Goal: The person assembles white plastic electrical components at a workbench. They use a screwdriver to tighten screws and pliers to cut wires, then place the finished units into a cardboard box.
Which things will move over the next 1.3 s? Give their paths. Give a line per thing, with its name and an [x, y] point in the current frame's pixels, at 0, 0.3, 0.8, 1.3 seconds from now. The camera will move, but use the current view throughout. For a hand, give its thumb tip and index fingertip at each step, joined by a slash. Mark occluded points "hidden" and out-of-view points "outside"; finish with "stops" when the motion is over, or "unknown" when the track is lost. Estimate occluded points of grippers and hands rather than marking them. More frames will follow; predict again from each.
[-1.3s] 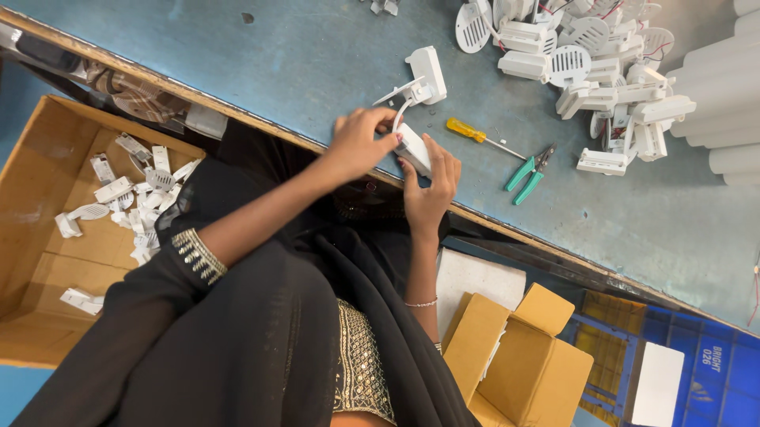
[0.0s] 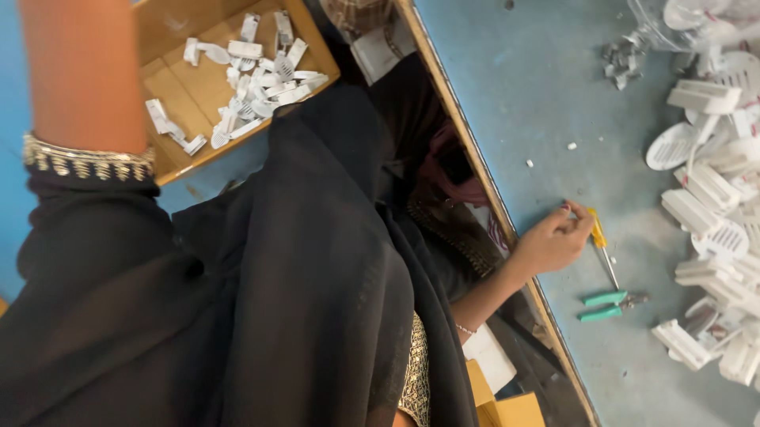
white plastic component with wires: hidden [188, 21] [271, 88] [281, 78]
left hand: [282, 8]/[296, 13] [224, 24]/[230, 31] [270, 83]/[260, 78] [276, 75]/[273, 75]

